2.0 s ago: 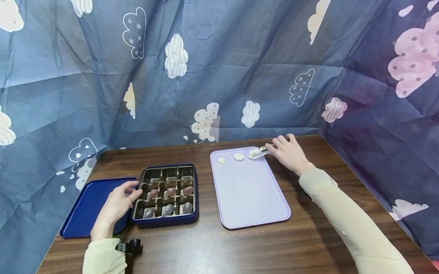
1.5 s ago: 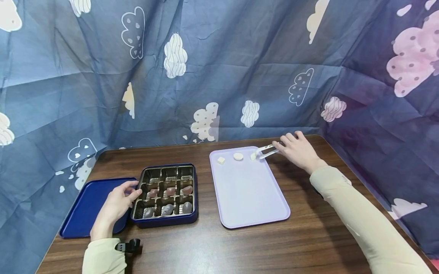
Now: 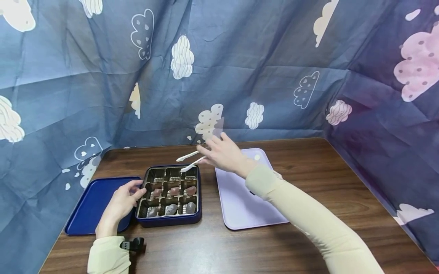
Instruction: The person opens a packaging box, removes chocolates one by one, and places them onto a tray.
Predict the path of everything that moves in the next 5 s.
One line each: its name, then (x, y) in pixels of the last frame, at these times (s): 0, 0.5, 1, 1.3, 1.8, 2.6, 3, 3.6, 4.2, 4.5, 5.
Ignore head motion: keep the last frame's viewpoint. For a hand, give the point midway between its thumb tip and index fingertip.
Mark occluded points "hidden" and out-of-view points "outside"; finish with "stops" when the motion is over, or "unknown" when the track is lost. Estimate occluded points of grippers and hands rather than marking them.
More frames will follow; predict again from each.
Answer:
white tongs: (195, 159) (172, 170) (161, 180) (158, 185) (151, 191) (163, 179) (185, 171) (230, 174) (238, 176) (238, 175) (239, 173)
square brown chocolate: (157, 193) (157, 193) (157, 193) hidden hidden (154, 185) (172, 175) (217, 173) (226, 174) (227, 177) (228, 178)
right hand: (205, 155) (183, 164) (173, 175) (170, 180) (167, 182) (176, 174) (200, 169) (242, 176) (250, 175) stops

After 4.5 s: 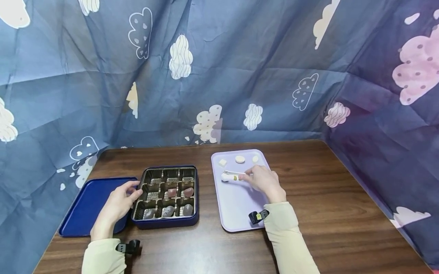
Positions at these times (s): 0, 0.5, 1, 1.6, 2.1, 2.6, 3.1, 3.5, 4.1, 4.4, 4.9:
white tongs: (236, 177) (237, 174) (239, 168) (224, 162) (188, 171) (170, 175) (171, 187) (169, 192) (170, 186) (175, 173) (221, 155)
square brown chocolate: (171, 193) (171, 193) (171, 193) (171, 193) (171, 193) (171, 193) (170, 193) (169, 192) (168, 191) (167, 181) (207, 159)
right hand: (249, 175) (250, 174) (252, 168) (235, 162) (201, 169) (183, 172) (179, 176) (176, 179) (178, 175) (188, 167) (234, 156)

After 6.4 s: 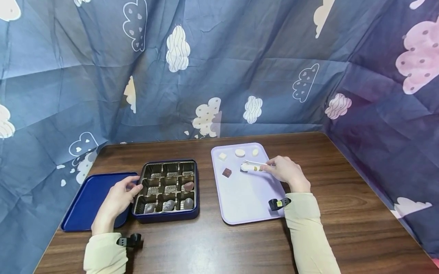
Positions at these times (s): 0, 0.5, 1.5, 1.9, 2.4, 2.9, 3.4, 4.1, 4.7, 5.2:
white tongs: (256, 167) (259, 164) (216, 170) (197, 177) (188, 185) (187, 185) (189, 166) (239, 144) (271, 159) (271, 169)
rounded brown chocolate: (189, 186) (189, 186) (189, 186) (189, 186) (187, 185) (185, 185) (180, 171) (224, 143) (256, 156) (258, 167)
right hand: (270, 166) (273, 164) (233, 169) (213, 174) (196, 171) (196, 171) (204, 162) (258, 146) (287, 161) (286, 169)

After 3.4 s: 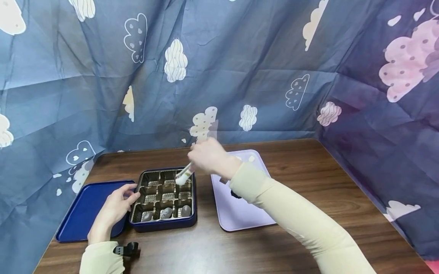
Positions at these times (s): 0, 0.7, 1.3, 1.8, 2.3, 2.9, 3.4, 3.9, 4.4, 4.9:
white tongs: (187, 172) (236, 150) (266, 164) (267, 174) (272, 172) (270, 163) (259, 161) (230, 170) (176, 191) (152, 205)
rounded brown chocolate: (178, 177) (221, 149) (252, 161) (254, 172) (257, 175) stops
right hand: (202, 167) (253, 152) (282, 166) (281, 174) (286, 173) (285, 163) (273, 162) (245, 170) (193, 187) (165, 199)

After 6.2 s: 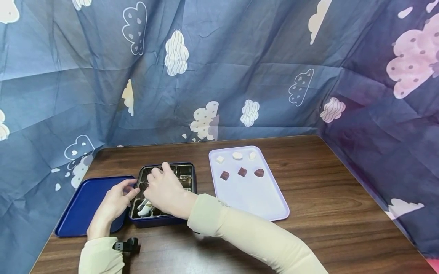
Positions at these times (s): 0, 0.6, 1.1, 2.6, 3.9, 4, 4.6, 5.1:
white tongs: (146, 206) (169, 183) (212, 177) (245, 192) (245, 195) (244, 195) stops
dark chocolate: (141, 211) (156, 188) (197, 179) (232, 200) (232, 201) (231, 200) stops
right hand: (160, 197) (185, 178) (227, 174) (257, 189) (257, 191) (256, 191) stops

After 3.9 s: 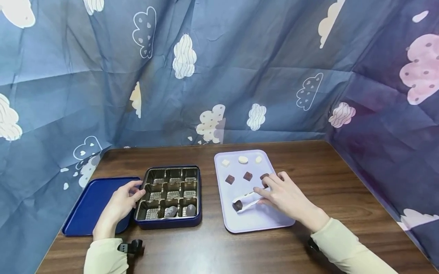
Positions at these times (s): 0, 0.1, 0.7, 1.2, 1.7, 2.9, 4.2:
white tongs: (250, 200) (249, 200) (249, 200) (246, 198) (236, 188) (173, 204) (169, 193)
dark chocolate: (171, 212) (171, 212) (171, 212) (171, 212) (171, 212) (171, 212) (164, 203)
right hand: (263, 196) (262, 196) (261, 197) (259, 196) (251, 187) (185, 194) (182, 180)

